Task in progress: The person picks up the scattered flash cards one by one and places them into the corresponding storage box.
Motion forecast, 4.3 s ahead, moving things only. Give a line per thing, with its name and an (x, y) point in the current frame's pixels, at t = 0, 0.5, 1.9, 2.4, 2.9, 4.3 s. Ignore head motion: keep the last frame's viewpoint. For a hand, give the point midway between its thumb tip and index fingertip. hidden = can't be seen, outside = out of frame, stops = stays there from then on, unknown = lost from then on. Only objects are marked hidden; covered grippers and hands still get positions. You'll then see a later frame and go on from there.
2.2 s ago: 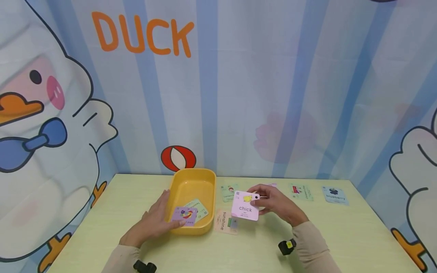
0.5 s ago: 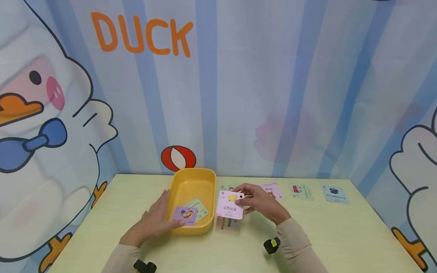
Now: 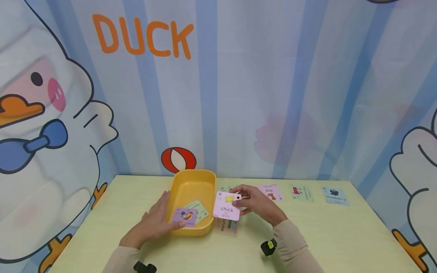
pink chick flash card: (227, 206) (225, 207) (217, 207) (213, 207) (210, 207) (199, 206)
right hand: (229, 193) (228, 194) (220, 195) (217, 195) (214, 195) (204, 193)

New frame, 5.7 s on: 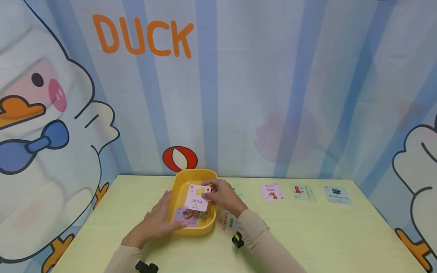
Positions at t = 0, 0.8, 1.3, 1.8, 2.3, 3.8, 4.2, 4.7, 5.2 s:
pink chick flash card: (198, 198) (198, 198) (197, 199) (197, 200) (197, 200) (193, 215) stops
right hand: (203, 187) (203, 187) (202, 187) (202, 188) (202, 188) (202, 189) (204, 190) (208, 189) (215, 190)

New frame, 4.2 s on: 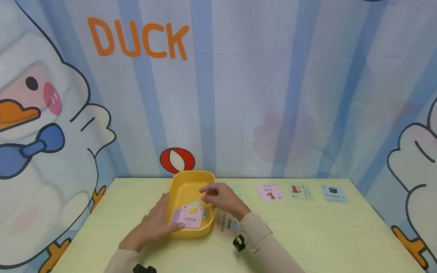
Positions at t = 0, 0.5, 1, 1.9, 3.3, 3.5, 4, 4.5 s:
right hand: (201, 191) (206, 190) (212, 191) (221, 199) (227, 207) (227, 209) (228, 213) (228, 213)

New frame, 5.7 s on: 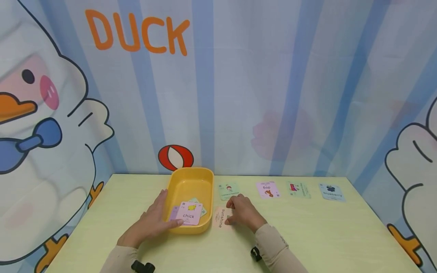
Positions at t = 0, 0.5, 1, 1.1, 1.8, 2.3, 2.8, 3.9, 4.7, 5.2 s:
peach sunshine flash card: (225, 218) (225, 218) (226, 218) (226, 218) (225, 218) (225, 220) (225, 220) (231, 211) (229, 204) (227, 201)
right hand: (225, 209) (226, 209) (227, 210) (227, 209) (225, 208) (227, 207) (226, 206) (231, 196) (230, 190) (228, 188)

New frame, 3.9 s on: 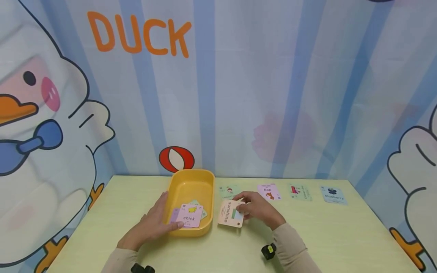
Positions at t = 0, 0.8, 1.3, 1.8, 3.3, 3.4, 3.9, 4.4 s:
peach sunshine flash card: (231, 213) (230, 206) (227, 203) (228, 202) (227, 199) (227, 199) (224, 200) (221, 201)
right hand: (232, 198) (231, 192) (229, 190) (229, 188) (229, 186) (229, 186) (227, 187) (224, 187)

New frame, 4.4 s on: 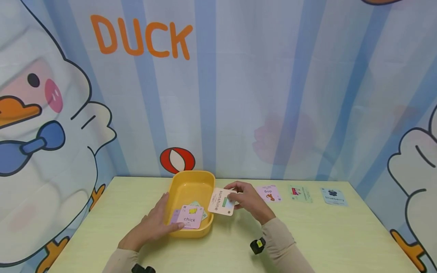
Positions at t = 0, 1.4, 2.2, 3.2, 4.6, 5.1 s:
peach sunshine flash card: (222, 202) (216, 204) (211, 205) (205, 205) (198, 205) (197, 205)
right hand: (225, 188) (218, 191) (215, 191) (209, 192) (203, 191) (202, 191)

